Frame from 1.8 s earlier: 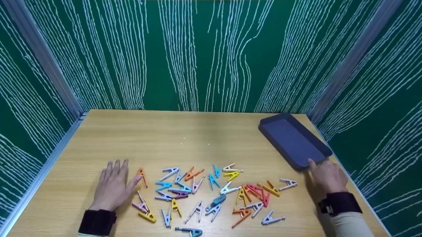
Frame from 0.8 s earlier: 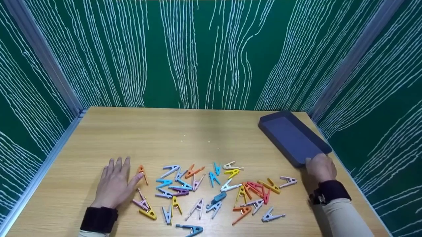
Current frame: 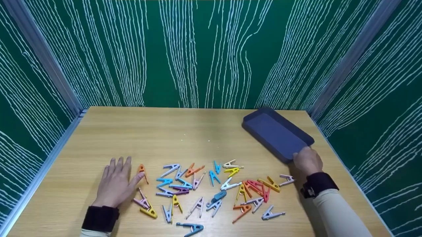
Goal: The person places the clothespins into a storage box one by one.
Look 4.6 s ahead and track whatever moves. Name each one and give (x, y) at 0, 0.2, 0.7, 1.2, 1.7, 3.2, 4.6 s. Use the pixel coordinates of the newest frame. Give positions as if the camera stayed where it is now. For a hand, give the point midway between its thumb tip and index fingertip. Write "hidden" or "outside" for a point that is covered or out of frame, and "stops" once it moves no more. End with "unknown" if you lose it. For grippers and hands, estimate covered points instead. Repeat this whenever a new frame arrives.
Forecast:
dark gray rectangular tray: (278, 134) (271, 134) (262, 134) (251, 133) (240, 135) (212, 142) (208, 143)
right hand: (307, 155) (302, 155) (295, 152) (286, 150) (277, 149) (257, 149) (251, 149)

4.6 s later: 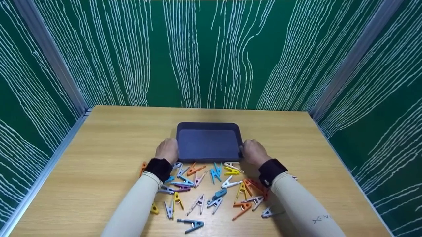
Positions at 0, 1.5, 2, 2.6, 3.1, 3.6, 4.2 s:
pale pink clothespin: (285, 179) (285, 179) (285, 179) (283, 175) (282, 172) (279, 169) (281, 168)
right hand: (251, 148) (276, 153) (295, 174) (289, 176) (290, 176) (287, 176) (289, 173)

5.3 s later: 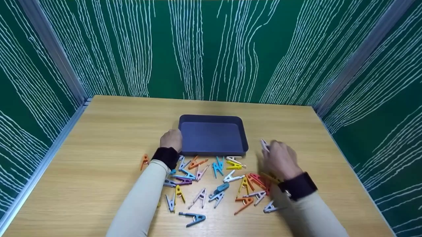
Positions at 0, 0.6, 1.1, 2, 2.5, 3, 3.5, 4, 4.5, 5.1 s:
pale pink clothespin: (265, 145) (230, 135) (227, 141) stops
yellow clothespin: (270, 178) hidden hidden (271, 177) (276, 180) (273, 177) (273, 175) (259, 153) (233, 137) (214, 137)
right hand: (275, 151) (241, 139) (246, 137) (279, 171) (284, 173) (286, 177) (285, 175) (267, 157) (243, 139) (226, 137)

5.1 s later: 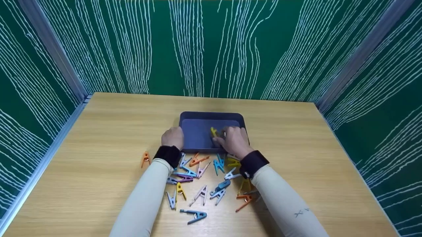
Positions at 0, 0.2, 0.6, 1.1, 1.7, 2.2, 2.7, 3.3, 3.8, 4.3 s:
red clothespin: (269, 184) (269, 184) (269, 184) (269, 184) (269, 184) (269, 184) (270, 184) (269, 177) (245, 139) (235, 125)
right hand: (227, 134) (227, 134) (230, 138) (245, 145) (273, 167) (283, 177) (282, 178) (284, 174) (256, 141) (245, 127)

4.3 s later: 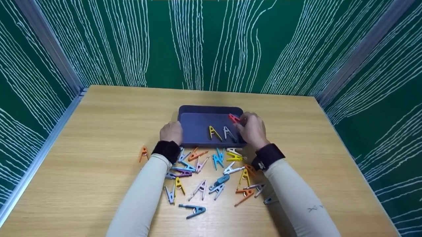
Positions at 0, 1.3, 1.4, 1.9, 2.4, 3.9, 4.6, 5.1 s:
red clothespin: (235, 119) (231, 128) stops
red clothespin: (258, 169) (258, 169) (258, 169) (258, 167) (258, 163) (229, 124) (222, 125) (222, 125)
right hand: (245, 122) (266, 156) (269, 159) (271, 166) (272, 165) (243, 119) (251, 131) (260, 157)

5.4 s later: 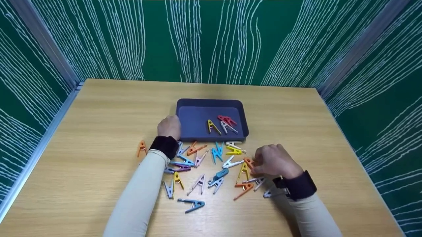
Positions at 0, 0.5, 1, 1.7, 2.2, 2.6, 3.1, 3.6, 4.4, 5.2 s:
orange clothespin: (250, 163) (251, 164) (253, 158) (238, 117) (235, 114) stops
orange clothespin: (142, 147) (142, 147) (142, 147) (142, 147) (142, 147) (142, 147) (142, 147) (142, 147) hidden (150, 141)
left hand: (184, 122) (185, 122) (185, 122) (186, 121) (185, 122) (185, 121) (185, 121) (188, 125) (157, 150) (154, 147)
right hand: (262, 166) (265, 170) (266, 161) (247, 123) (246, 114) (254, 125) (255, 128) stops

